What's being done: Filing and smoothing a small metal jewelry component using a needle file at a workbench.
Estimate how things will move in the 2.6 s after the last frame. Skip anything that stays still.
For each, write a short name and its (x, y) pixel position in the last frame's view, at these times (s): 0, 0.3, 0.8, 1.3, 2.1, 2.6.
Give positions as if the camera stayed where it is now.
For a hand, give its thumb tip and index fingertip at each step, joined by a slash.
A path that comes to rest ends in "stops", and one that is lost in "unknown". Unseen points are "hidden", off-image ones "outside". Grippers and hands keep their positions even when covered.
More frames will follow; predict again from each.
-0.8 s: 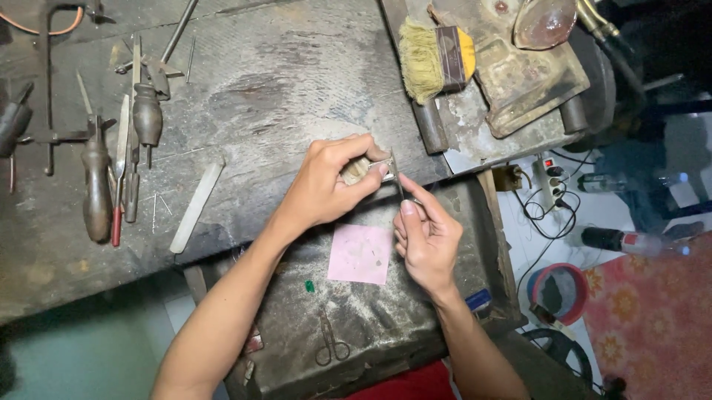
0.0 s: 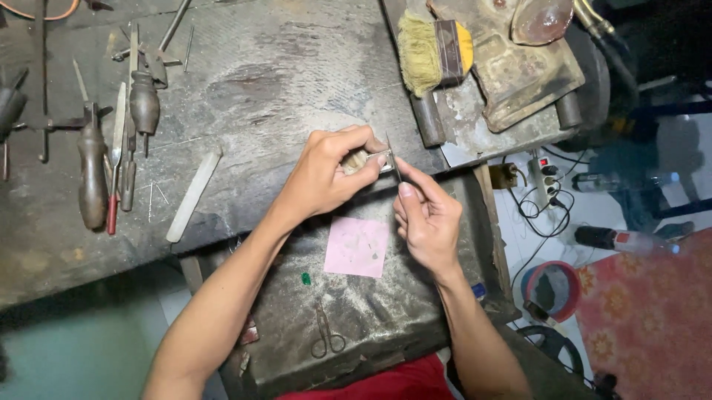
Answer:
thin needle file: (397, 174) (397, 175) (386, 146) (366, 129) stops
small square metal jewelry setting: (382, 161) (383, 162) (377, 157) (365, 150) stops
wide yellow bristle brush: (436, 53) (436, 53) (436, 53) (436, 53) (456, 77) (417, 118)
left hand: (382, 159)/(378, 159) (381, 160)/(378, 160) (379, 162)/(383, 138) (374, 171)/(364, 135) stops
right hand: (407, 192)/(399, 166) (406, 191)/(398, 165) (404, 161)/(395, 141) (437, 46)/(484, 9) (465, 75)/(483, 49) (427, 109)/(426, 92)

